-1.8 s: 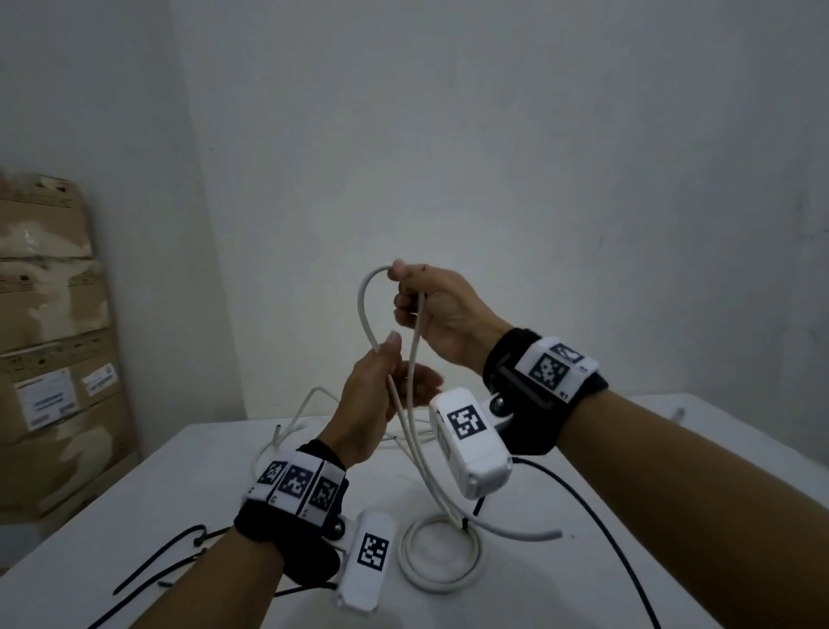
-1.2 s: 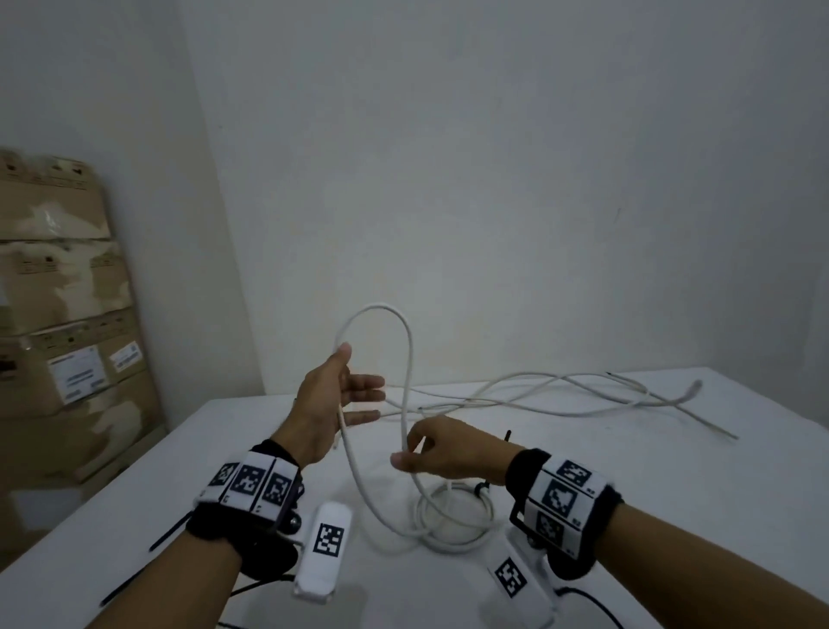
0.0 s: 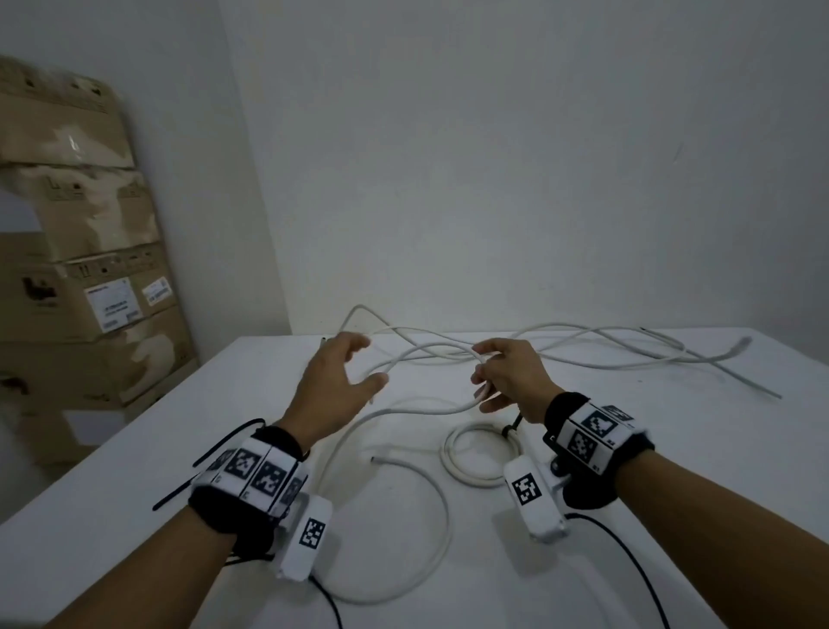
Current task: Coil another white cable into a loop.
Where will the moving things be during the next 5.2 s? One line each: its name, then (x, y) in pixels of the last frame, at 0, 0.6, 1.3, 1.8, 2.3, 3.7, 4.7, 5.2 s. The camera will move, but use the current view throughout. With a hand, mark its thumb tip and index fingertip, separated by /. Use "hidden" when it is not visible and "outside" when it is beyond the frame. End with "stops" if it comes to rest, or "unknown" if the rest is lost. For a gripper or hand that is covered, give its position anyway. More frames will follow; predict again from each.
white cable: (382, 415) (416, 352) (380, 323) (382, 351) (396, 323) (379, 343) (372, 332) (379, 330)
left hand: (385, 373)/(369, 345) (359, 261)/(362, 281) (294, 255)/(305, 267) (390, 300)/(392, 322) (354, 295)/(322, 336) (361, 290)/(351, 326) (328, 255)/(333, 281) (339, 248)/(343, 280)
right hand: (481, 373)/(473, 354) (423, 366)/(421, 362) (360, 434)/(354, 457) (396, 362)/(406, 355) (461, 314)/(484, 319) (523, 317)/(509, 325) (396, 448)/(410, 442) (436, 422)/(433, 402)

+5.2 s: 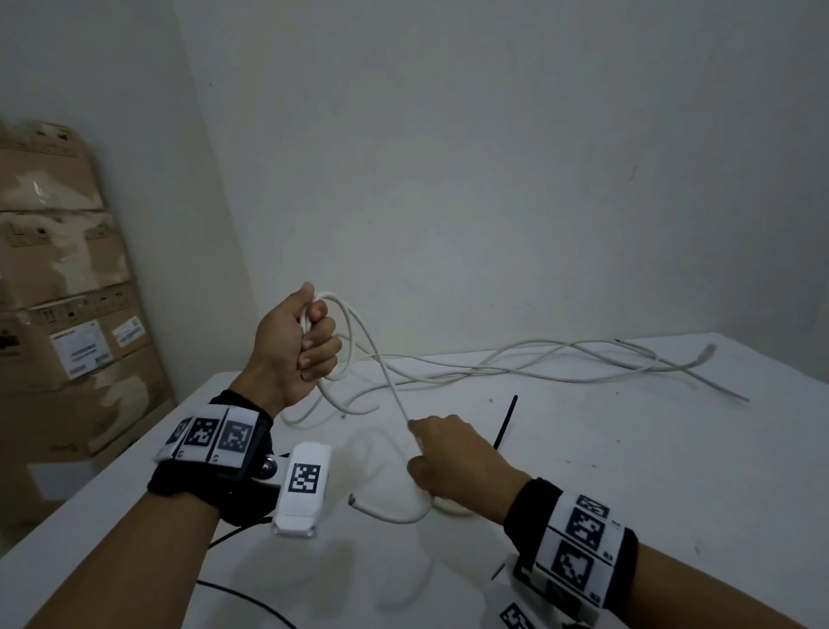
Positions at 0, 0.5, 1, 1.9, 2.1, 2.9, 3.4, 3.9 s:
white cable: (352, 363) (368, 384) (392, 441) (387, 422) (391, 428) (400, 437) (377, 356) (381, 370)
left hand: (308, 284)/(312, 316) (349, 300)/(355, 339) (399, 400)/(399, 426) (373, 358)/(368, 383) (374, 370)/(373, 394) (385, 346)/(399, 380) (315, 318)/(327, 336) (321, 349)/(342, 369)
right hand: (415, 452)/(412, 431) (348, 473)/(354, 473) (375, 396)/(396, 376) (416, 368)/(414, 381) (420, 367)/(409, 373) (389, 341)/(400, 367) (439, 385)/(418, 398) (436, 362)/(409, 374)

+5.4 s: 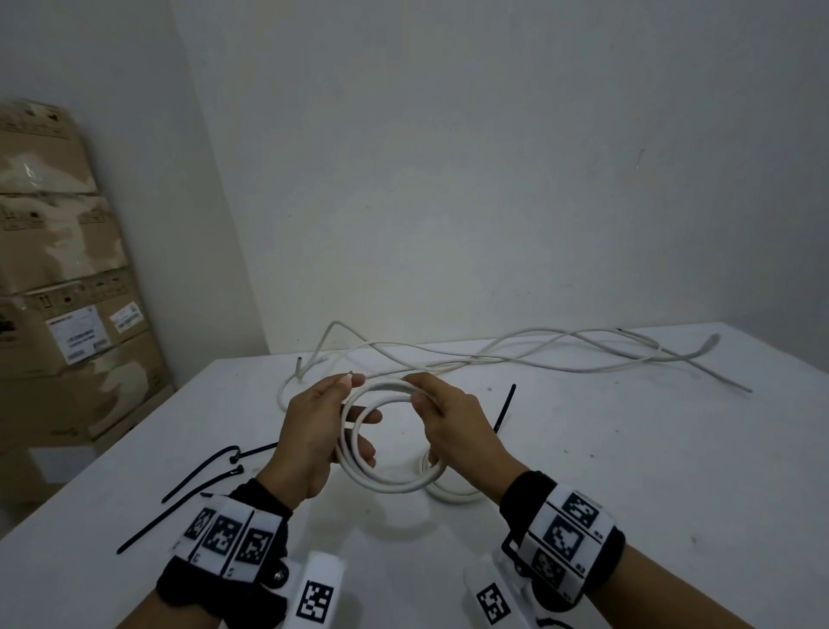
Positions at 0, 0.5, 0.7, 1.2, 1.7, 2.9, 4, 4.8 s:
white cable: (392, 436) (395, 473) (404, 476) (398, 474) (401, 468) (391, 435) (394, 433) (367, 473)
left hand: (348, 376)/(368, 379) (374, 397)/(384, 432) (386, 403)/(392, 435) (388, 392)/(393, 425) (389, 407)/(383, 429) (365, 385)/(385, 395) (361, 391)/(370, 390) (340, 408)/(357, 413)
right hand: (415, 390)/(397, 384) (398, 400)/(395, 413) (398, 406)/(405, 414) (393, 413)/(382, 396) (388, 407)/(389, 409) (407, 366)/(403, 380) (413, 373)/(400, 372) (356, 403)/(369, 416)

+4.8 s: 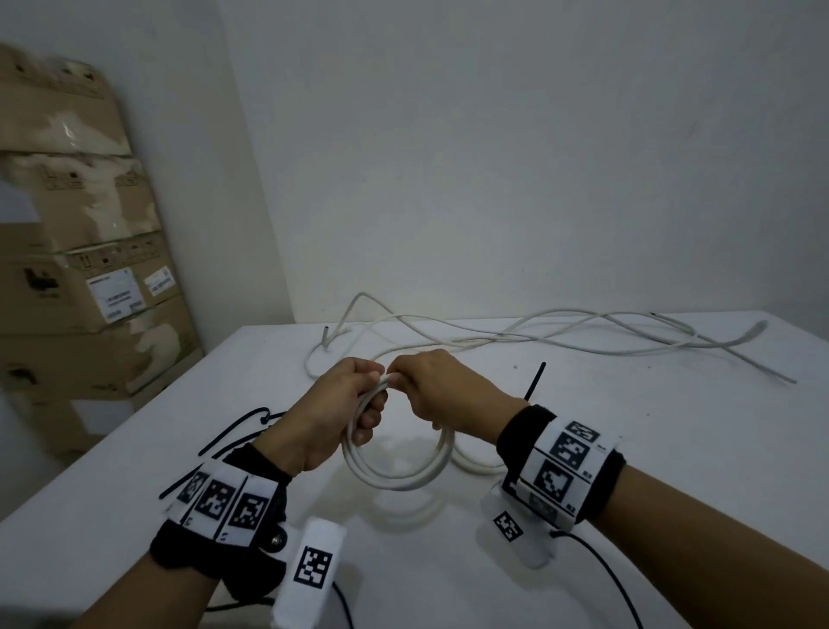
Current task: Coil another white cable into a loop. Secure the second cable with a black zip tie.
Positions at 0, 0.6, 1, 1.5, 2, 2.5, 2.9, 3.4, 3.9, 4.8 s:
white cable: (398, 438) (266, 446) (225, 451) (252, 420) (338, 381) (405, 375) (417, 388) (422, 392) (413, 401) (427, 413)
black zip tie: (247, 452) (247, 452) (259, 454) (324, 399) (368, 369) (399, 355) (410, 325) (408, 332) (399, 335) (434, 351)
left hand: (373, 374)/(389, 380) (256, 382)/(264, 412) (205, 396)/(214, 422) (222, 367)/(235, 389) (305, 330)/(317, 348) (375, 333)/(382, 352) (393, 335)/(399, 357) (401, 344)/(420, 341) (393, 351)/(410, 346) (421, 352)/(438, 349)
right hand: (389, 370)/(400, 384) (270, 358)/(286, 390) (304, 440)/(297, 434) (360, 399)/(355, 407) (387, 385)/(379, 396) (406, 398)/(402, 376) (411, 372)/(402, 360) (409, 368)/(399, 365) (404, 373)/(392, 379) (443, 337)/(429, 339)

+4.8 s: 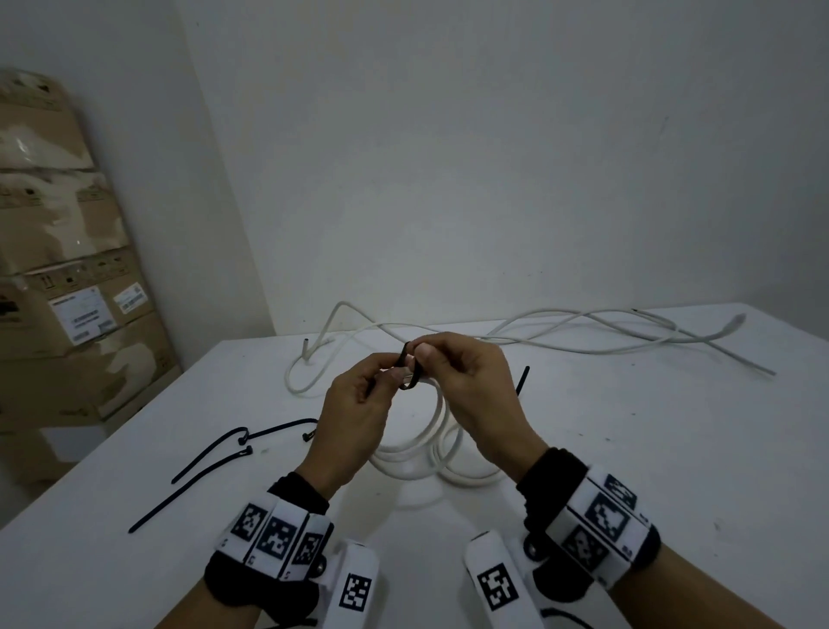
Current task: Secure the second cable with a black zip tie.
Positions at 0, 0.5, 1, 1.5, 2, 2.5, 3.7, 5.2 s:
white cable: (408, 428) (413, 431) (417, 432) (421, 435) (418, 430) (423, 433) (423, 447) (443, 452)
black zip tie: (409, 366) (420, 373) (426, 376) (431, 377) (434, 374) (437, 377) (436, 392) (439, 366)
left hand: (399, 365)/(416, 361) (405, 366)/(417, 368) (410, 371)/(423, 372) (414, 375)/(426, 378) (405, 370)/(415, 372) (415, 368)/(422, 372) (416, 380)/(422, 386) (433, 381)/(421, 387)
right hand: (421, 349)/(406, 351) (432, 361)/(433, 359) (435, 359)/(435, 358) (442, 359)/(439, 359) (448, 361)/(436, 352) (449, 363)/(439, 355) (449, 371)/(432, 374) (419, 334)/(437, 338)

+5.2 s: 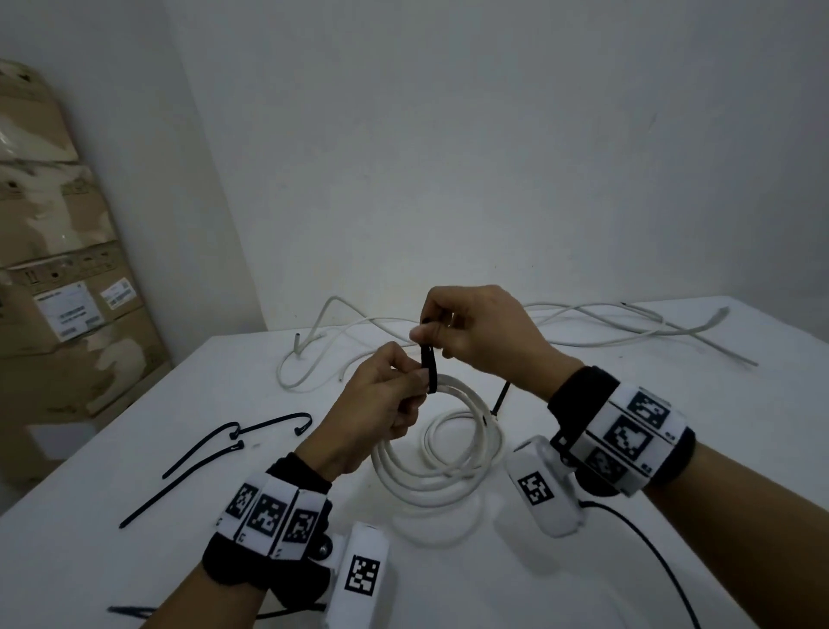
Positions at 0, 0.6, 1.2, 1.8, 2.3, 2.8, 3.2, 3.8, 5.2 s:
white cable: (433, 444) (437, 439) (432, 434) (453, 447) (467, 441) (473, 459) (441, 391) (440, 389) (418, 379)
black zip tie: (429, 359) (433, 359) (439, 344) (461, 343) (475, 338) (482, 354) (402, 296) (400, 315) (394, 319)
left hand: (424, 374)/(411, 380) (428, 357)/(420, 374) (421, 361)/(402, 380) (451, 367)/(432, 385) (465, 356)/(485, 366) (486, 366)/(491, 398) (415, 312)/(428, 326) (410, 343)/(420, 353) (388, 344)/(380, 325)
right hand: (409, 328)/(427, 331) (412, 322)/(430, 328) (434, 294)/(448, 307) (447, 285)/(461, 300) (466, 272)/(479, 287) (469, 299)/(482, 303) (462, 334)/(449, 365) (457, 345)/(464, 357) (451, 369)/(445, 387)

